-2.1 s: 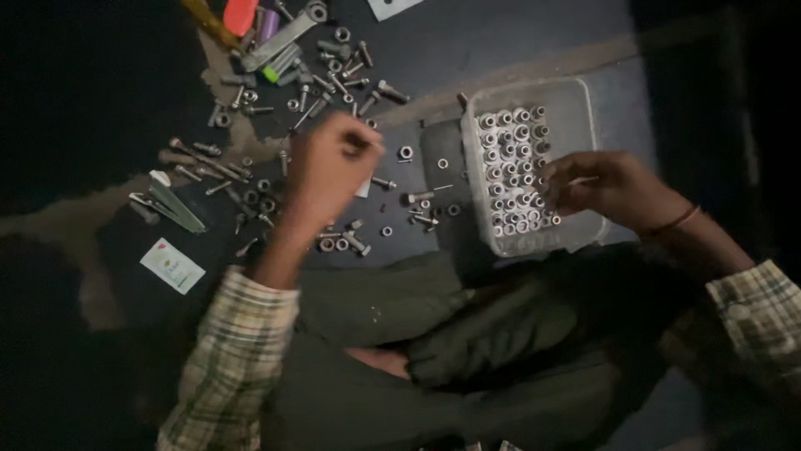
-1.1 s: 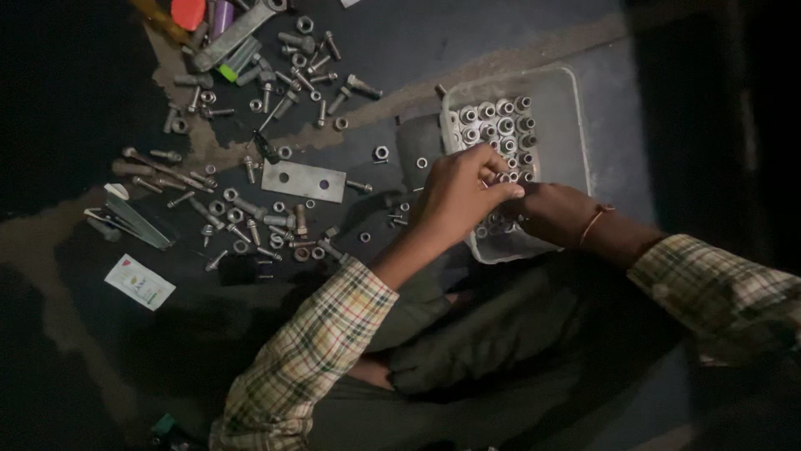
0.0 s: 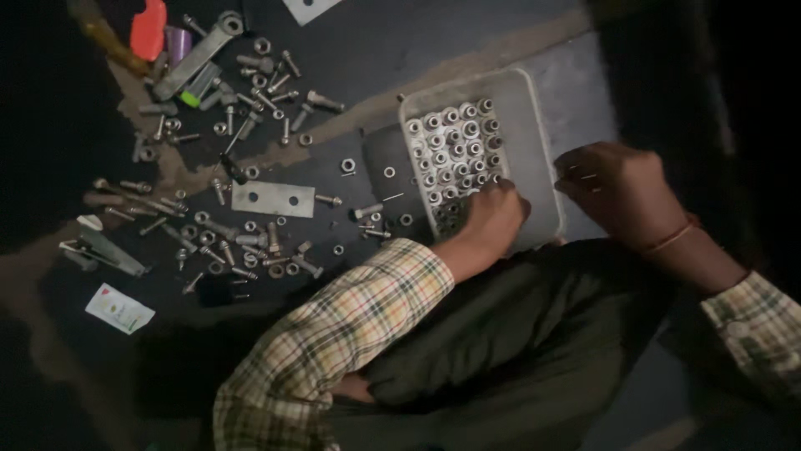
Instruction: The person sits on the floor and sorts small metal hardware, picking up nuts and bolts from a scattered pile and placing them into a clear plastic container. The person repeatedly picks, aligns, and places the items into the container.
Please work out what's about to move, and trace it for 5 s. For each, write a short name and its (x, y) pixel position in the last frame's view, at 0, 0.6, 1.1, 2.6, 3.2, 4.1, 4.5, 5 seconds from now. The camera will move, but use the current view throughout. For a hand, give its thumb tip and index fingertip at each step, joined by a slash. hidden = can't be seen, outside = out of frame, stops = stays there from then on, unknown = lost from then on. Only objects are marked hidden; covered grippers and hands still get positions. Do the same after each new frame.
small steel bolt: (563, 175) (553, 182) (504, 207) hidden hidden hidden hidden hidden
left hand: (507, 214)/(511, 211) (483, 229)/(484, 220) (459, 176)/(441, 170) (222, 120)/(199, 141) (228, 224)/(223, 221) (221, 231)/(217, 221) (189, 206)/(191, 205) (43, 208)/(55, 214)
right hand: (566, 185)/(566, 166) (555, 192)/(548, 178) (509, 210)/(496, 205) (462, 203)/(470, 186) (380, 252)/(378, 237) (267, 283)/(242, 265) (260, 271)/(236, 252) (239, 271)/(223, 255)

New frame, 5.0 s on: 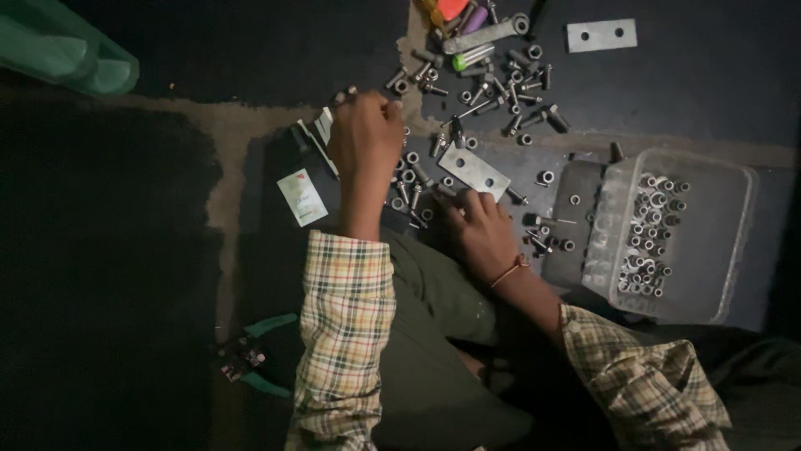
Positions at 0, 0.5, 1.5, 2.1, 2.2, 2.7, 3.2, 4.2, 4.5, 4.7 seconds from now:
left hand: (392, 105)/(387, 112) (394, 106)/(392, 118) (434, 142)/(432, 126) (446, 150)/(434, 135) (449, 156)/(434, 137) (385, 100)/(366, 91) (396, 105)/(393, 103) (732, 235)/(729, 230) (725, 227)/(720, 224) (733, 229)/(728, 224)
right hand: (453, 226)/(448, 208) (450, 229)/(452, 209) (464, 186)/(480, 144) (456, 161)/(469, 116) (452, 164)/(459, 120) (455, 138)/(449, 118) (451, 113)/(444, 92) (697, 298)/(692, 293) (691, 295)/(671, 284) (692, 291)/(669, 278)

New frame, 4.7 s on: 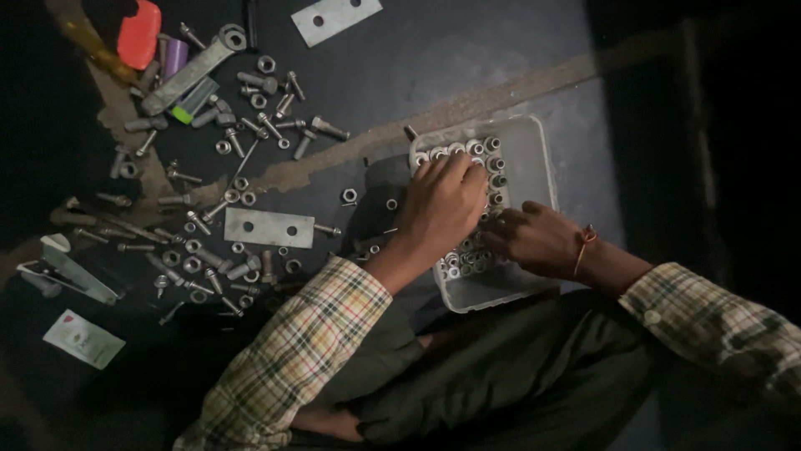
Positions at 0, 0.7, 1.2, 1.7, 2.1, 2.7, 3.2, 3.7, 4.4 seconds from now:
small steel bolt: hidden hidden hidden hidden hidden hidden hidden (155, 186) (172, 192)
left hand: (482, 188)/(476, 184) (350, 183)/(344, 159) (54, 220)/(60, 213) (100, 209)/(106, 210) (89, 203)/(91, 204) (217, 200)/(209, 195) (221, 207)/(224, 204) (159, 182)/(143, 167) (155, 174)/(163, 165)
right hand: (506, 243)/(486, 238) (506, 253)/(497, 235) (259, 302)/(234, 276) (238, 214)/(230, 199) (221, 220)/(198, 203) (239, 207)/(240, 188) (258, 216)/(247, 199) (216, 190)/(195, 171) (244, 287)/(232, 276)

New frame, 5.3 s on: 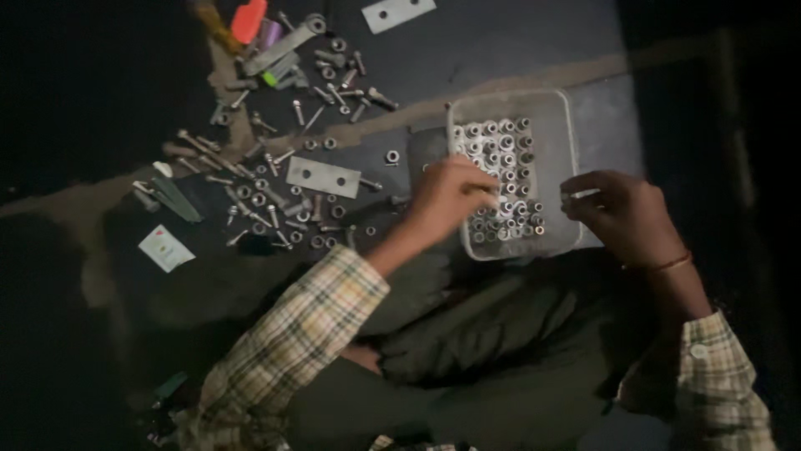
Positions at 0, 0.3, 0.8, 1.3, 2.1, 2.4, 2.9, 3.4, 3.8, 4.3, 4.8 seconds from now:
small steel bolt: (494, 190) (531, 205) hidden hidden hidden hidden hidden hidden hidden hidden hidden
small steel bolt: (569, 197) (590, 190) (591, 188) (481, 210) hidden hidden hidden hidden hidden hidden hidden
left hand: (494, 202)/(493, 183) (516, 228)/(520, 229) (500, 239)/(497, 241) (422, 137)/(425, 128) (229, 200)/(224, 192) (233, 223)/(222, 217) (190, 265)/(174, 267) (239, 278)/(223, 268) (253, 271)/(240, 263) (256, 263)/(241, 257) (275, 266)/(248, 223)
right hand: (571, 206)/(569, 187) (587, 199)/(584, 180) (592, 195)/(586, 178) (498, 238)/(490, 234) (488, 232)/(478, 219) (484, 221)/(475, 204) (387, 287)/(373, 279) (363, 278)/(349, 268) (362, 278)/(345, 269) (341, 274)/(332, 264) (324, 264)/(292, 223)

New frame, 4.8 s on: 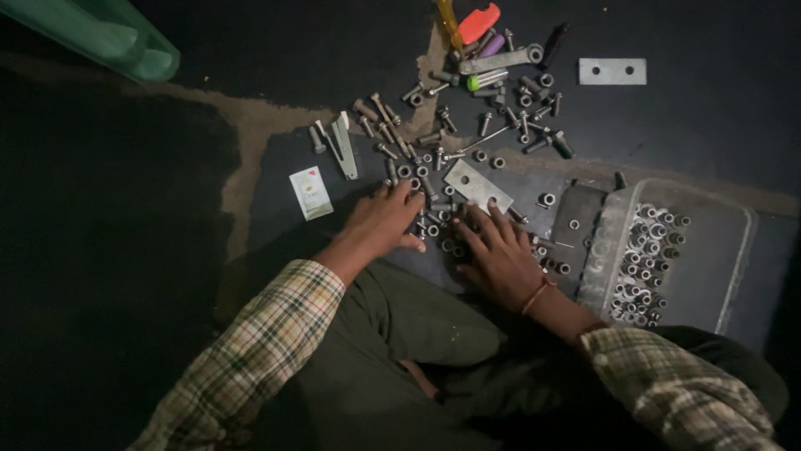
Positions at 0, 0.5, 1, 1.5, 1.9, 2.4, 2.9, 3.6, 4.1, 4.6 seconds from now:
flat metal wrench: (501, 61) (501, 61) (501, 61) (501, 61) (501, 61) (501, 61) (501, 61) (528, 27) (537, 42) (537, 42)
small case with lime green cap: (487, 80) (487, 80) (487, 80) (487, 80) (487, 80) (487, 80) (487, 80) (499, 49) (488, 67) (488, 67)
small steel bolt: hidden hidden hidden hidden hidden hidden hidden hidden (494, 182) (512, 230)
left hand: (420, 250)/(416, 201) (413, 244)/(415, 204) (435, 218)/(429, 195) (449, 196)/(452, 190) (449, 191)/(452, 188) (458, 177)/(466, 173) (467, 130)/(469, 125) (474, 67)/(480, 27) (502, 188)/(508, 175) (515, 226)/(515, 226)
right hand: (464, 271)/(459, 222) (461, 276)/(456, 230) (458, 277)/(457, 238) (461, 281)/(464, 251) (463, 283)/(459, 250) (488, 306)/(486, 269) (513, 285)/(512, 256) (507, 299)/(511, 266) (568, 293)/(581, 267) (561, 289)/(562, 282)

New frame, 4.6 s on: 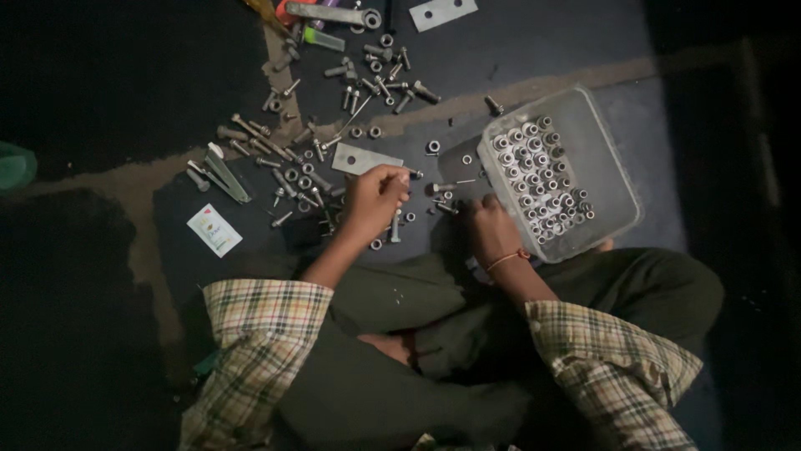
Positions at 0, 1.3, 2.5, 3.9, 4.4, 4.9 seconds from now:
small steel bolt: (404, 183) (503, 212) hidden hidden hidden hidden
small steel bolt: hidden hidden hidden (414, 164) (374, 199) hidden
left hand: (405, 178)/(407, 178) (502, 221)/(503, 207) (565, 231)/(576, 231) (427, 171)/(420, 162) (385, 199)/(378, 194) (374, 189)/(367, 188)
right hand: (476, 217)/(474, 211) (456, 290)/(446, 272) (642, 223)/(637, 200) (582, 230)/(555, 221) (503, 280)/(485, 266) (509, 282)/(502, 273)

